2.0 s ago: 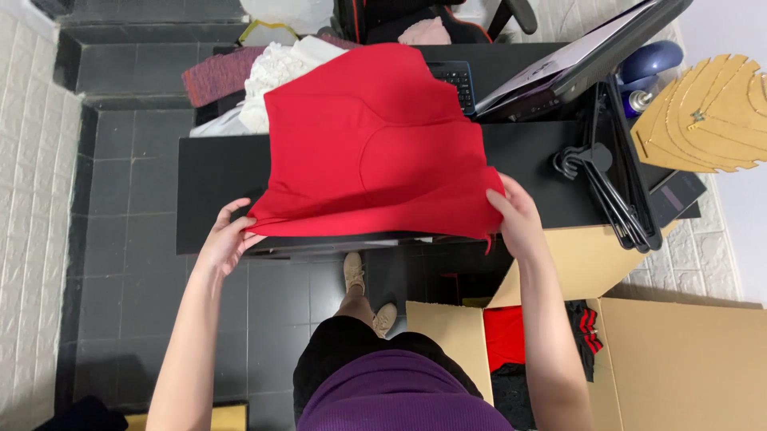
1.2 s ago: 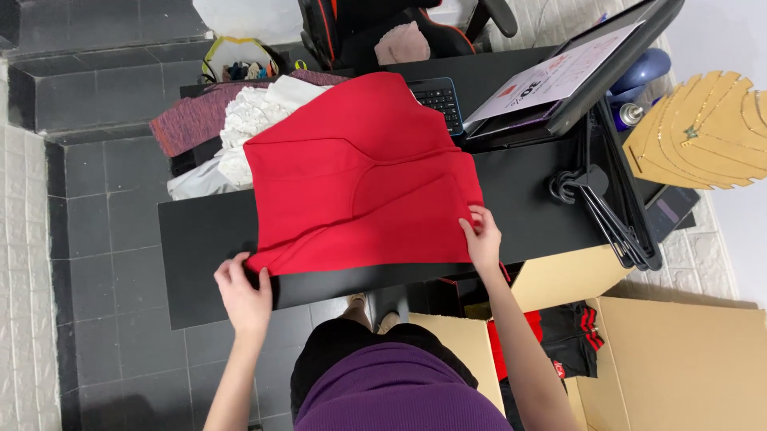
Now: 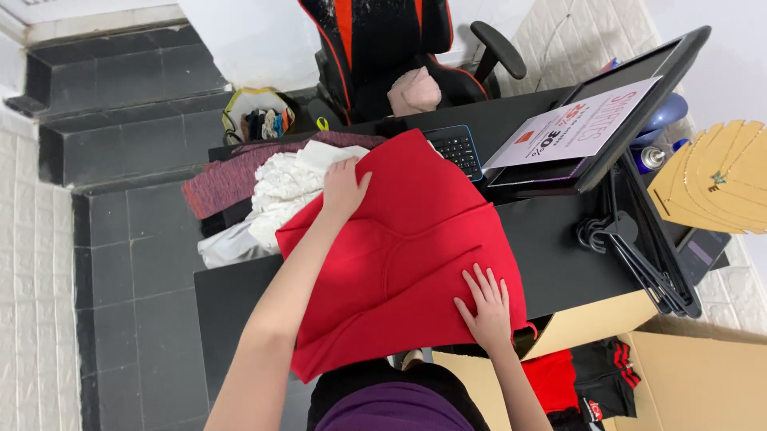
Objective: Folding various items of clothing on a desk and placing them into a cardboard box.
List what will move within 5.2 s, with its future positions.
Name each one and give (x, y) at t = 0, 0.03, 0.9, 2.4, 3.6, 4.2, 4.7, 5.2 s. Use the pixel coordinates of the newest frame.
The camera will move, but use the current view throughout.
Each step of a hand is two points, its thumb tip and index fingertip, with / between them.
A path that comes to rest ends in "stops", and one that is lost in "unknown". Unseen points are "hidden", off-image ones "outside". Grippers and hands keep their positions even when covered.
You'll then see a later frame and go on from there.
red garment: (395, 257) (395, 256) (400, 280) (404, 296) (432, 276) (413, 285) (406, 289) (465, 273)
left hand: (372, 174)/(358, 158) (372, 173)/(357, 160) (373, 245)/(398, 239) (327, 282)/(328, 274) (429, 304)/(425, 269) (419, 247)/(400, 222) (454, 235)/(461, 233) (443, 213)/(463, 210)
right hand: (456, 299)/(462, 272) (456, 299)/(462, 272) (441, 235)/(427, 212) (488, 251)/(488, 235) (498, 257)/(514, 246) (417, 349)/(418, 292) (456, 294)/(477, 278) (516, 292)/(527, 279)

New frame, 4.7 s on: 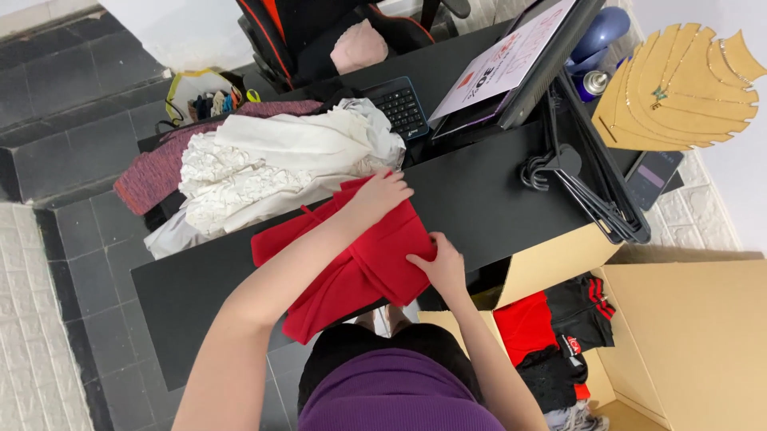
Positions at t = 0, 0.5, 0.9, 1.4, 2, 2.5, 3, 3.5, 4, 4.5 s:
red garment: (357, 257) (411, 232) (425, 227) (434, 234) (509, 356) outside outside outside outside outside
left hand: (401, 195)/(409, 192) (381, 174)/(400, 168) (365, 256)/(378, 233) (405, 217)/(370, 204) (478, 325)/(455, 290) outside/(523, 401) outside (609, 419)/(612, 414) (593, 412)/(608, 416) (563, 423)/outside
right hand: (405, 255)/(428, 236) (459, 245)/(467, 229) (428, 281)/(438, 268) (448, 245)/(462, 246) (502, 350)/(507, 339) outside outside outside outside (539, 425)/outside

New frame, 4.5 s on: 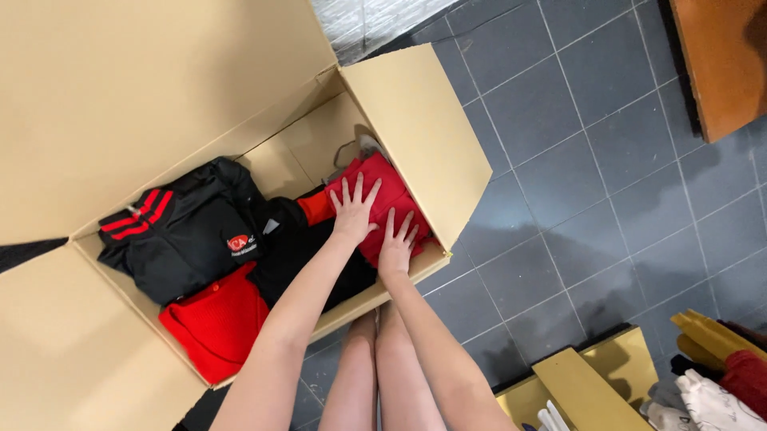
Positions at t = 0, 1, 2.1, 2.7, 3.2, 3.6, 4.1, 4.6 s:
red garment: (381, 206) (353, 238) stops
left hand: (375, 227)/(380, 179) outside outside outside outside outside outside outside
right hand: (390, 249)/(392, 210) (342, 399)/(329, 391) outside outside outside outside outside outside

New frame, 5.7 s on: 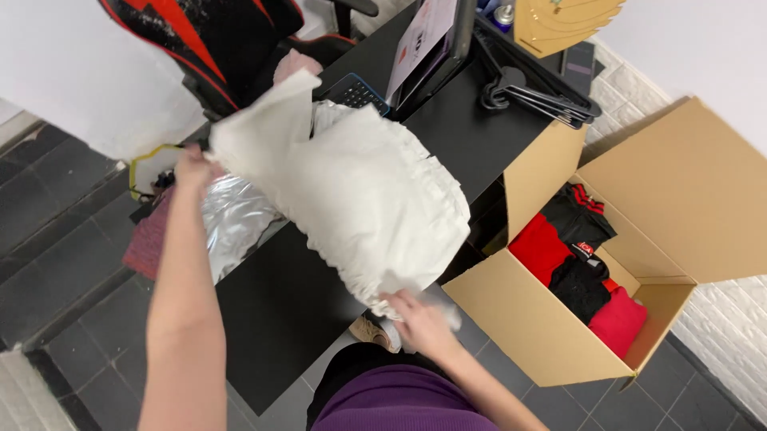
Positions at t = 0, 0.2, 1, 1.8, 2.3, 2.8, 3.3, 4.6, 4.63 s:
white ruffled blouse: (366, 198) (367, 206) (365, 208) (374, 211) (376, 218) (376, 219) (360, 206) (338, 182) (338, 182)
left hand: (218, 166)/(210, 157) (242, 208)/(230, 204) (385, 320)/(357, 333) (387, 341)/(373, 350) (384, 350)/(391, 350) (410, 357)/(395, 358) (319, 285)/(311, 279) (355, 251)/(348, 255) (357, 251)/(352, 253)
right hand: (389, 311)/(380, 298) (384, 331)/(371, 307) (441, 225)/(451, 221) (477, 211)/(474, 214) (463, 257)/(463, 218) (473, 238)/(468, 239) (437, 182)/(431, 175) (414, 191)/(398, 166) (418, 185)/(400, 161)

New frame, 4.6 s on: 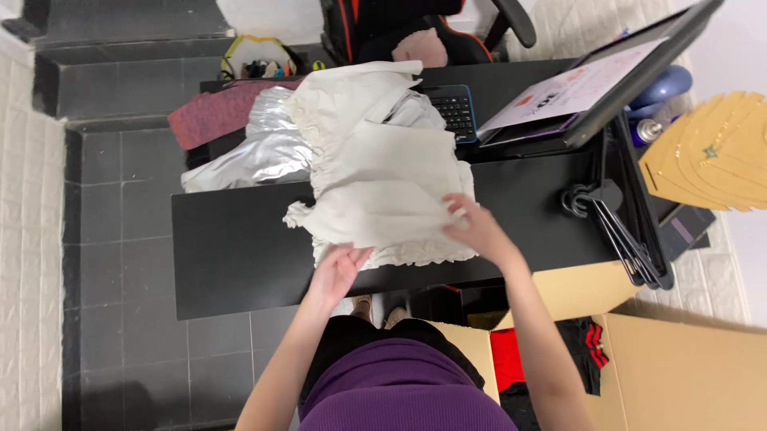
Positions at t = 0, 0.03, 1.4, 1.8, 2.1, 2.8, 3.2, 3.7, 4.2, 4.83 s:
white ruffled blouse: (381, 177) (381, 176) (386, 189) (379, 196) (380, 201) (374, 218) (378, 232) (385, 235) (383, 234) (392, 230)
left hand: (352, 247)/(343, 247) (354, 247)/(347, 247) (323, 275)/(339, 259) (318, 190)/(310, 182) (308, 129)/(298, 142) (292, 214)/(285, 179) (319, 284)/(323, 250) (319, 275)/(312, 275) (305, 253)/(289, 261) (348, 212)/(353, 182)
right hand: (441, 232)/(443, 200) (448, 229)/(448, 197) (451, 270)/(442, 256) (449, 255)/(450, 246) (435, 179)/(435, 162) (444, 183)/(440, 185) (438, 235)/(427, 222) (321, 221)/(320, 224) (456, 206)/(451, 200) (460, 212)/(483, 221)

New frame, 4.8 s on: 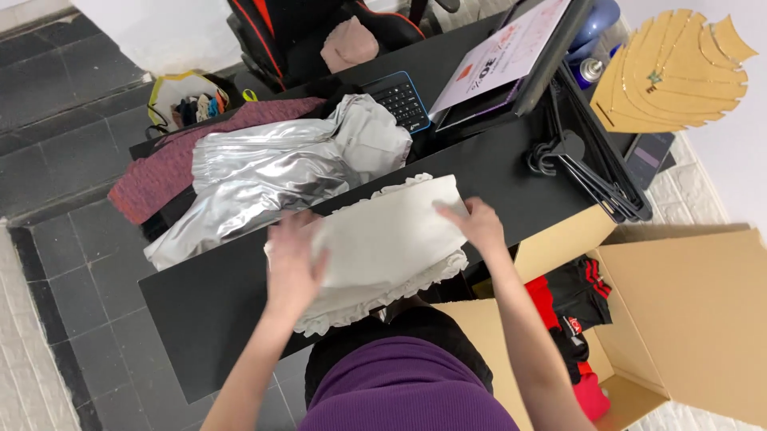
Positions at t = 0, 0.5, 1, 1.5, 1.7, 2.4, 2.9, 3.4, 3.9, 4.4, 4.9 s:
white ruffled blouse: (374, 249) (373, 245) (393, 241) (379, 255) (377, 258) (429, 198) (426, 225) (442, 239) (550, 349) outside (585, 423)
left hand: (325, 248)/(320, 218) (379, 283)/(371, 236) (334, 207)/(366, 211) (371, 231)/(350, 207) (371, 236)/(350, 213) (381, 212)/(388, 214) (364, 258)/(374, 234) (445, 234)/(404, 221) (543, 326)/(529, 302) (585, 421)/(575, 399) (580, 408)/(571, 390)
right hand: (436, 209)/(461, 208) (422, 225)/(438, 216) (400, 247)/(392, 235) (382, 278)/(383, 254) (419, 260)/(440, 240) (453, 240)/(455, 239) (464, 269)/(469, 254) (464, 241)/(470, 231) (581, 381)/(572, 369) outside outside

